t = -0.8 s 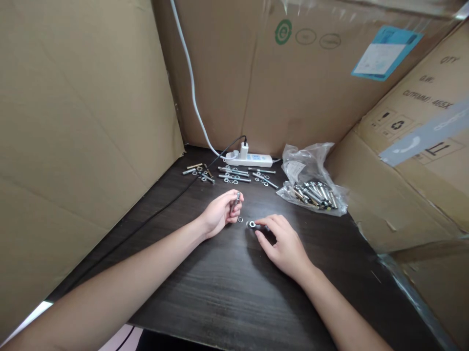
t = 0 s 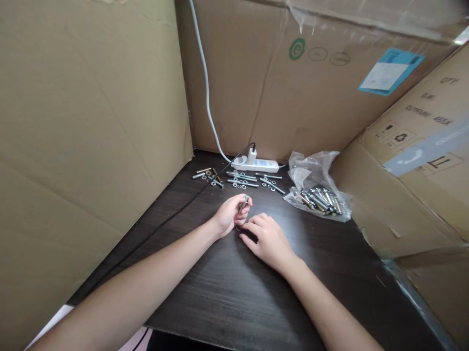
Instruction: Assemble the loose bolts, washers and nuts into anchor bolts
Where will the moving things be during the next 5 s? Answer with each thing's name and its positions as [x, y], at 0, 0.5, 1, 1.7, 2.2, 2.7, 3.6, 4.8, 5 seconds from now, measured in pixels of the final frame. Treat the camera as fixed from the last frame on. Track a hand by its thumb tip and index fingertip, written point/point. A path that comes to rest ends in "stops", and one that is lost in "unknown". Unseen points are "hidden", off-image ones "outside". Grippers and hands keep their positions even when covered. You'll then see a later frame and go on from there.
silver anchor bolt with sleeve: [243, 205] [243, 205] [244, 205] [260, 214] [260, 215] [260, 215] [262, 218] [262, 222] [262, 222]
flat steel washer: hidden hidden [246, 232] [265, 214] hidden hidden hidden hidden hidden
steel spring washer: [265, 229] [265, 229] [265, 229] [265, 229] [265, 229] [263, 229] [265, 219] hidden hidden
left hand: [247, 200]/[250, 204] [248, 199]/[250, 203] [248, 201]/[251, 205] [262, 215]/[261, 224] [263, 217]/[263, 227] [261, 211]/[261, 221] [264, 218]/[260, 228] [263, 223]/[260, 231] [263, 222]/[258, 231]
right hand: [244, 236]/[241, 230] [239, 231]/[241, 230] [247, 234]/[248, 233] [271, 218]/[267, 219] [270, 217]/[262, 216] [267, 234]/[264, 231] [267, 223]/[266, 221] [265, 222]/[267, 228] [266, 218]/[271, 233]

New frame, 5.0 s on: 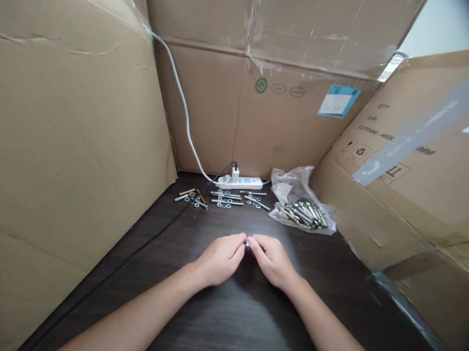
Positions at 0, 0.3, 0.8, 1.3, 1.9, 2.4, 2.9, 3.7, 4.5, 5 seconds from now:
left hand: [246, 245]/[242, 255] [246, 244]/[243, 254] [246, 243]/[244, 252] [246, 241]/[246, 249] [247, 242]/[248, 247] stops
right hand: [249, 240]/[256, 256] [249, 242]/[254, 255] [249, 238]/[255, 254] [247, 241]/[248, 245] [248, 240]/[249, 248] [249, 236]/[253, 251] [252, 234]/[254, 250] [251, 236]/[253, 252] [249, 241]/[249, 249] [249, 239]/[252, 253]

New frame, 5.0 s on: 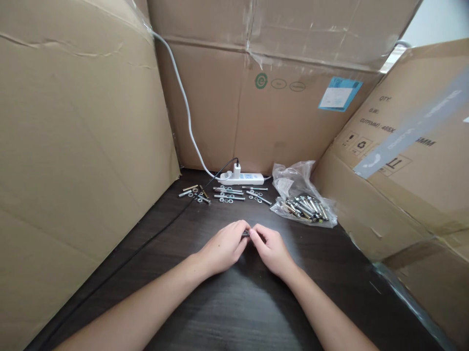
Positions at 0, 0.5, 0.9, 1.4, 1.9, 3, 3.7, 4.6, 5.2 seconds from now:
silver anchor bolt with sleeve: [246, 233] [247, 233] [248, 235] [249, 223] [256, 230] [311, 203] hidden hidden hidden
steel hex nut: [250, 233] [251, 232] [252, 235] [259, 225] hidden hidden hidden hidden hidden
long silver bolt: [234, 198] [234, 198] [234, 198] [234, 198] [234, 198] [234, 198] [233, 197] [237, 196] [252, 217]
silver expansion sleeve: hidden hidden hidden hidden [220, 196] [220, 196] hidden [228, 196] [254, 218]
left hand: [248, 238]/[251, 237] [248, 239]/[251, 236] [248, 240]/[250, 238] [242, 222]/[240, 236] [250, 234]/[244, 245] [246, 239]/[242, 249] [219, 206]/[225, 205] [227, 198]/[228, 197] [250, 216]/[247, 214]
right hand: [250, 231]/[254, 244] [253, 229]/[254, 243] [252, 230]/[255, 246] [261, 221]/[260, 235] [265, 216]/[270, 236] [312, 204]/[313, 205] [244, 201]/[241, 196] [248, 199]/[245, 197] [248, 220]/[245, 216]

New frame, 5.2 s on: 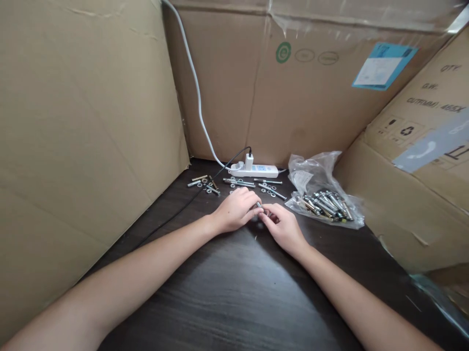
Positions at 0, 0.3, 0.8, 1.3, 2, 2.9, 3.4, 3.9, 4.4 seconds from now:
long silver bolt: [264, 210] [269, 206] [271, 204] [267, 207] [265, 211] [270, 213] stops
flat steel washer: hidden [240, 194] [240, 194] [241, 197] [257, 208] [263, 211] [266, 212] stops
steel spring washer: hidden hidden hidden hidden hidden [243, 190] [248, 195] [255, 202] [263, 209]
left hand: [262, 209]/[259, 207] [238, 192]/[241, 193] [236, 195]/[237, 192] [243, 197]/[242, 197] [258, 204]/[253, 207] [260, 214]/[259, 212] [237, 195]/[237, 190] [238, 194]/[237, 194] [260, 205]/[260, 209]

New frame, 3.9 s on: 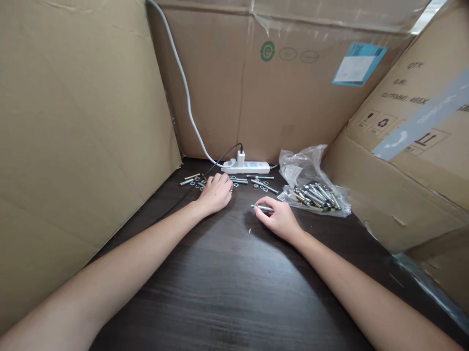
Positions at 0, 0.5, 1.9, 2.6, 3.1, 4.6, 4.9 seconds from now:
steel spring washer: [248, 196] [255, 202] hidden [261, 202] [260, 202] hidden hidden
steel hex nut: [225, 189] [225, 189] [241, 192] [257, 200] stops
left hand: [231, 191]/[231, 191] [253, 199]/[254, 204] [243, 196]/[240, 192] [258, 204]/[258, 199] [259, 205]/[257, 205] [256, 200]/[252, 213] [253, 200]/[255, 204]

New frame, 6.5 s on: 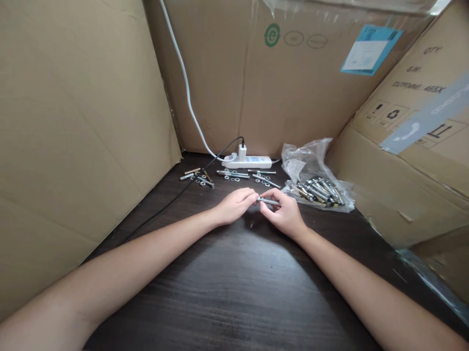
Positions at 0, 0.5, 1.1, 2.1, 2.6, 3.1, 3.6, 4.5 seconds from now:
long silver bolt: [268, 200] [269, 200] [268, 201] [266, 200] [262, 197] [322, 177] hidden hidden
silver expansion sleeve: [272, 201] [272, 201] [271, 201] [269, 201] [264, 198] [324, 177] hidden hidden
left hand: [256, 197]/[255, 206] [257, 203]/[259, 200] [256, 196]/[256, 206] [257, 197]/[256, 203] [258, 202]/[257, 199] [242, 190]/[248, 189] [214, 170]/[218, 169] [189, 185]/[193, 181]
right hand: [261, 204]/[261, 201] [261, 204]/[262, 200] [261, 205]/[262, 200] [263, 203]/[260, 200] [265, 199]/[266, 206] [327, 178]/[324, 179] [321, 180]/[317, 179] [291, 194]/[287, 194]

